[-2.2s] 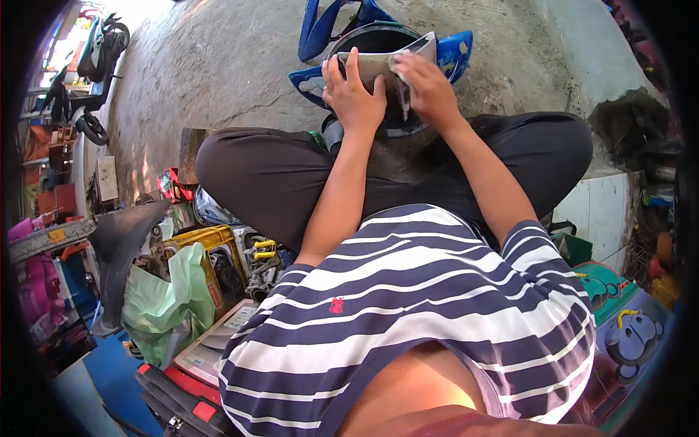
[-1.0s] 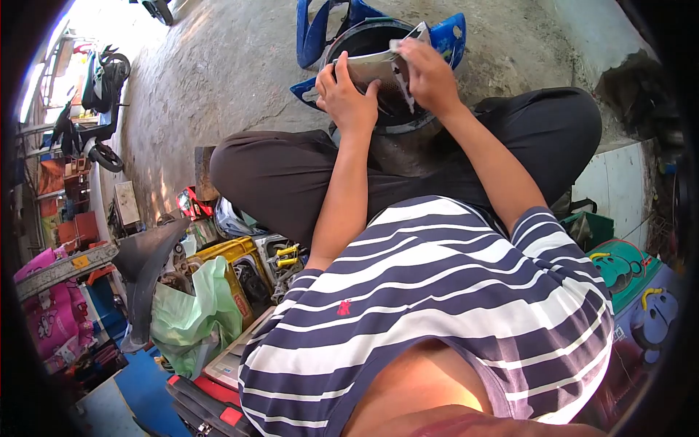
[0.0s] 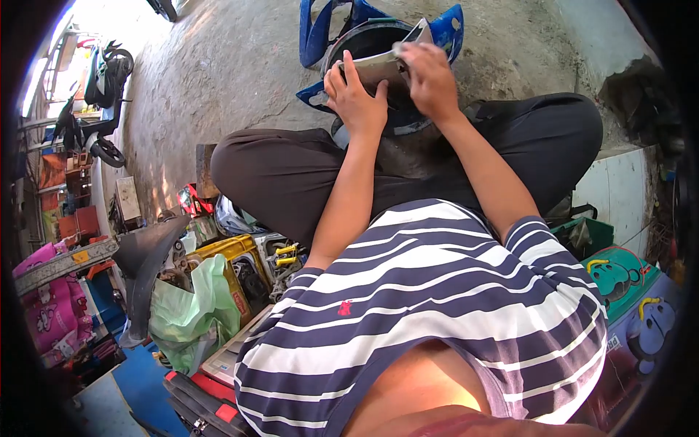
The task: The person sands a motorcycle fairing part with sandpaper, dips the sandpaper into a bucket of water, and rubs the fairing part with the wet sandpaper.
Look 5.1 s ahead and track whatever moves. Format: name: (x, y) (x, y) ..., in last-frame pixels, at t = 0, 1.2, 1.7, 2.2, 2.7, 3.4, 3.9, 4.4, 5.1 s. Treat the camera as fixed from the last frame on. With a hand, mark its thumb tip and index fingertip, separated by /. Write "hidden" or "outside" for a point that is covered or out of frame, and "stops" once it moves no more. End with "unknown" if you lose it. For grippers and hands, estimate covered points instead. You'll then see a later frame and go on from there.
folded grey sandpaper: (401, 50) (389, 61) (400, 51) (407, 45) (409, 42) (393, 53) (403, 42) (395, 45) (382, 53)
right hand: (411, 66)/(404, 55) (405, 70)/(398, 62) (410, 64)/(404, 54) (417, 56)/(412, 47) (417, 56)/(411, 46) (408, 66)/(402, 57) (411, 60)/(404, 44) (404, 61)/(396, 48) (398, 61)/(389, 50)

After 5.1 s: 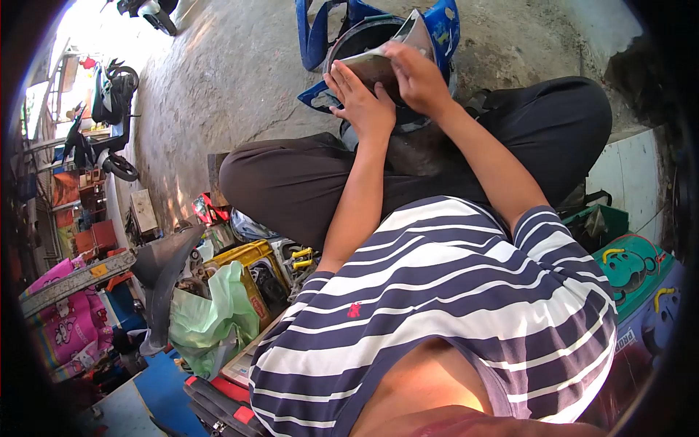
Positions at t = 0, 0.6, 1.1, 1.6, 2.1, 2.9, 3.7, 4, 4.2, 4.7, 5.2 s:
folded grey sandpaper: (378, 51) (377, 57) (387, 43) (395, 37) (393, 42) (383, 54) (390, 43) (387, 47) (395, 41) (383, 50) (388, 44)
right hand: (395, 58)/(385, 48) (393, 67)/(383, 55) (404, 58)/(395, 44) (406, 55)/(397, 43) (405, 57)/(401, 46) (401, 65)/(397, 55) (403, 58)/(400, 49) (403, 59)/(401, 50) (407, 55)/(405, 47) (396, 65)/(393, 55) (402, 60)/(398, 51)

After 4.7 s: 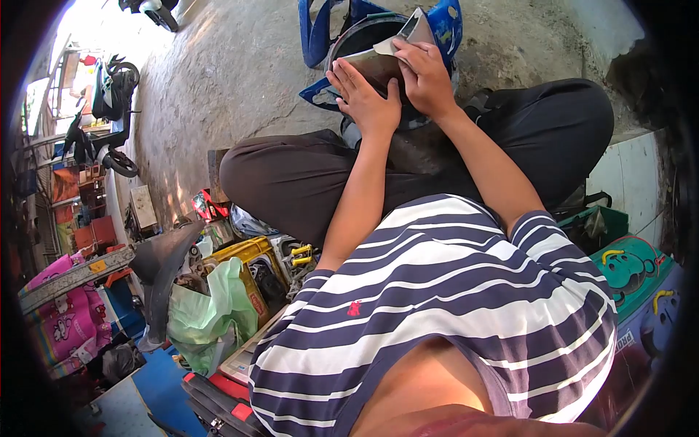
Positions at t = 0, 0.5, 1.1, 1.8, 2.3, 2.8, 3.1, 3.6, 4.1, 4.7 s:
folded grey sandpaper: (386, 47) (391, 42) (400, 34) (383, 47) (386, 45) (390, 42) (385, 45) (379, 51) (394, 34) (390, 34)
right hand: (399, 63)/(395, 53) (405, 58)/(401, 48) (411, 50)/(410, 42) (400, 62)/(396, 54) (400, 64)/(398, 53) (403, 59)/(401, 51) (402, 60)/(400, 52) (400, 61)/(394, 52) (410, 49)/(406, 36) (407, 47)/(402, 36)

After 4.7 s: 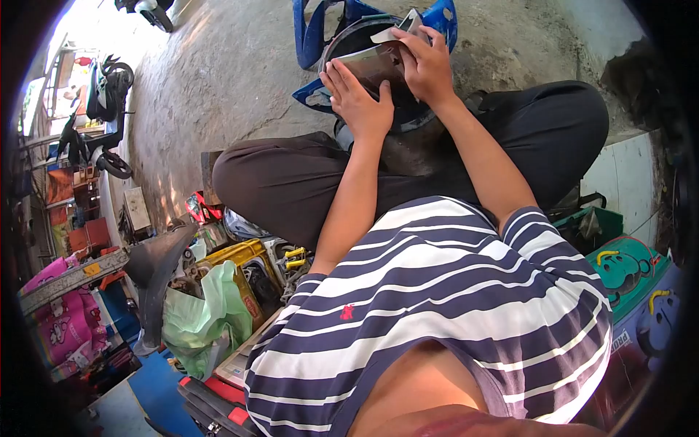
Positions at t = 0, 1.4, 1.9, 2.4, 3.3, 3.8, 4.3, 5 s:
folded grey sandpaper: (384, 36) (384, 38) (373, 53) (385, 37) (380, 41) (389, 34) (392, 31) (379, 53)
right hand: (401, 49)/(397, 38) (401, 50)/(397, 41) (393, 65)/(385, 55) (400, 53)/(396, 45) (394, 55)/(387, 42) (404, 48)/(402, 39) (413, 42)/(405, 29) (399, 64)/(391, 54)

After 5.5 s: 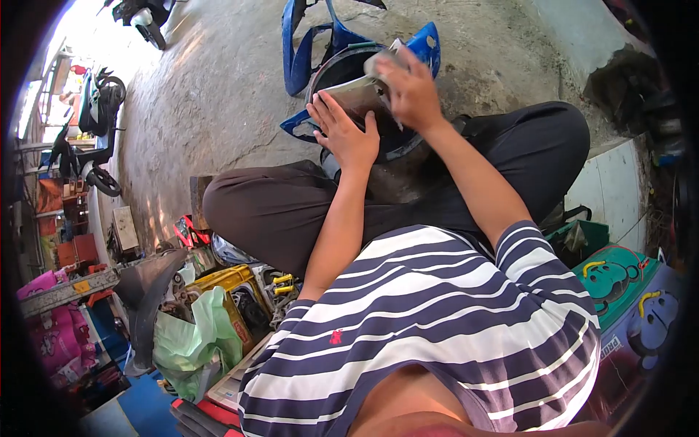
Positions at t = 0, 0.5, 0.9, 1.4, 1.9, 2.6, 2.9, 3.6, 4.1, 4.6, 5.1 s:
folded grey sandpaper: (377, 64) (382, 59) (370, 77) (367, 78) (372, 72) (382, 62) (382, 60) (368, 77) (374, 68) (385, 59) (374, 70)
right hand: (394, 80)/(380, 64) (395, 76)/(384, 60) (386, 94)/(368, 80) (380, 97)/(366, 84) (385, 91)/(370, 78) (393, 77)/(382, 62) (396, 76)/(380, 61) (379, 96)/(364, 84) (386, 88)/(370, 74) (392, 80)/(377, 65) (390, 84)/(376, 69)

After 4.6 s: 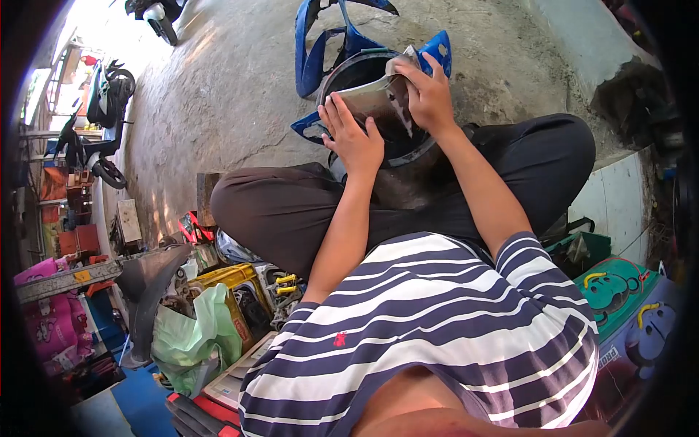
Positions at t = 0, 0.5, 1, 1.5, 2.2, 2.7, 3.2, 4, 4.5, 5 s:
folded grey sandpaper: (398, 66) (387, 76) (380, 86) (397, 65) (381, 84) (394, 69) (391, 74) (383, 83) (386, 78) (398, 65)
right hand: (404, 87)/(390, 71) (402, 90)/(389, 75) (396, 99)/(381, 87) (408, 81)/(396, 68) (398, 99)/(384, 85) (404, 85)/(393, 70) (405, 90)/(394, 75) (396, 101)/(382, 89) (396, 96)/(383, 84) (407, 85)/(394, 72)

